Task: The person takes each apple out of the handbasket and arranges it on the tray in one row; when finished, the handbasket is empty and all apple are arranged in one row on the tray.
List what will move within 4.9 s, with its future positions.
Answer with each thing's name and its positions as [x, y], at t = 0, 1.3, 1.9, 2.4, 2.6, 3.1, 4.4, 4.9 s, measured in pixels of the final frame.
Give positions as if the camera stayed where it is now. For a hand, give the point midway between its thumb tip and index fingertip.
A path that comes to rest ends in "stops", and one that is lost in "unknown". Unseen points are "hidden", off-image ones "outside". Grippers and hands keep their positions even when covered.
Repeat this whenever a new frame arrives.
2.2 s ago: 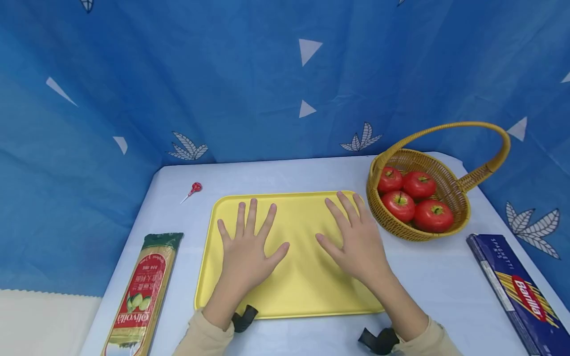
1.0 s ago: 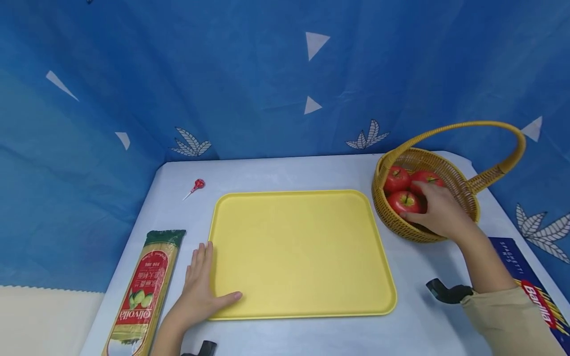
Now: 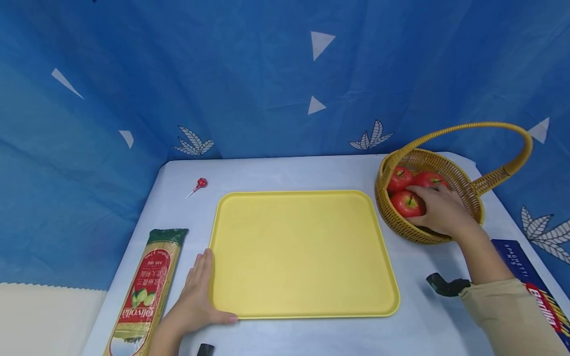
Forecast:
red apple: [407, 206] [386, 205] [307, 207] [270, 210] [258, 212] [238, 216] [230, 221] [230, 220]
right hand: [408, 207] [385, 205] [303, 207] [264, 210] [252, 211] [232, 216] [226, 219] [272, 210]

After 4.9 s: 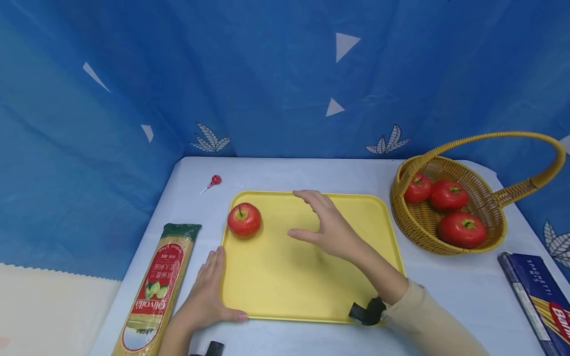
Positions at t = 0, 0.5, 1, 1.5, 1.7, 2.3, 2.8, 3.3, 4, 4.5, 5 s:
red apple: [462, 229] [462, 229] [462, 229] [459, 228] [458, 227] [457, 225] [456, 225] [462, 220] [410, 213] [330, 214] [295, 219]
right hand: [289, 213] [385, 204] [452, 206] [453, 212] [453, 214] [454, 225] [456, 226] [460, 214] [399, 212] [319, 216] [285, 223]

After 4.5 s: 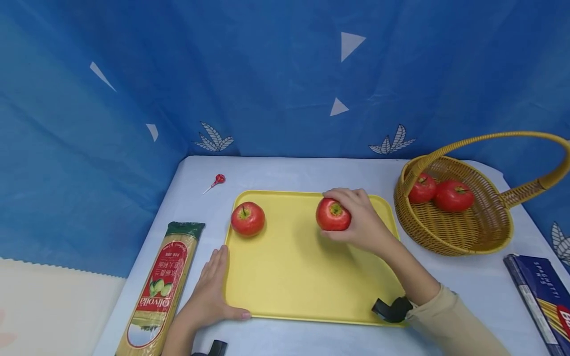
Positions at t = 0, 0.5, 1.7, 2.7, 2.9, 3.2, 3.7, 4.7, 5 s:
red apple: [334, 214] [299, 219] [285, 219] stops
right hand: [322, 215] [288, 222] [273, 221] [278, 222] [284, 220] [309, 214] [408, 203] [424, 179] [422, 180]

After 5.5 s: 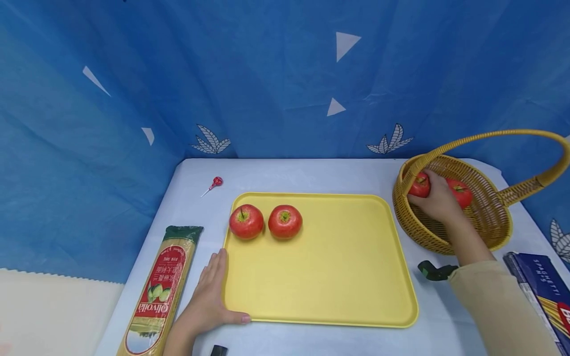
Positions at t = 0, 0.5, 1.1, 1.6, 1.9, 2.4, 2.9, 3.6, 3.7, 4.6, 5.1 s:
red apple: [419, 185] [434, 192] [448, 204] [408, 211] [382, 208] [345, 210] [330, 214] [325, 218] stops
right hand: [418, 182] [434, 189] [448, 200] [404, 207] [377, 206] [339, 208] [324, 214] [318, 218] [318, 218] [318, 218] [328, 214]

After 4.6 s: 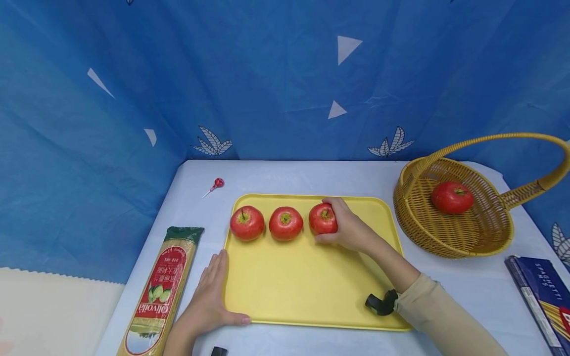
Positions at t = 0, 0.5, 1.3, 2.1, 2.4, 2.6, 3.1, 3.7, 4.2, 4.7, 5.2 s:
red apple: [452, 198] [452, 198] [452, 198] [451, 197] [451, 197] [450, 197] [449, 199] [446, 201] [442, 203] [451, 202] [445, 207]
right hand: [319, 220] [329, 216] [437, 202] [459, 191] [458, 191] [458, 192] [454, 196] [448, 198] [440, 199] [448, 197] [437, 204]

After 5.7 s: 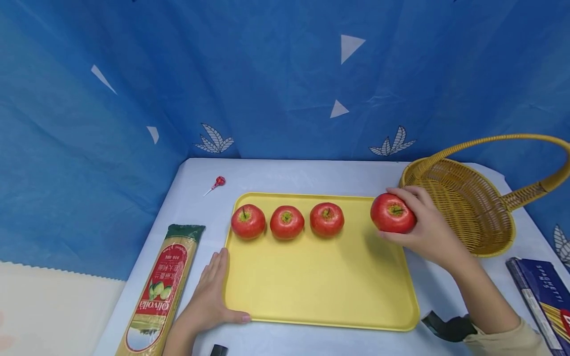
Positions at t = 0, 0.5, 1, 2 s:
red apple: [393, 214] [364, 217] [362, 220] [362, 223]
right hand: [384, 214] [358, 218] stops

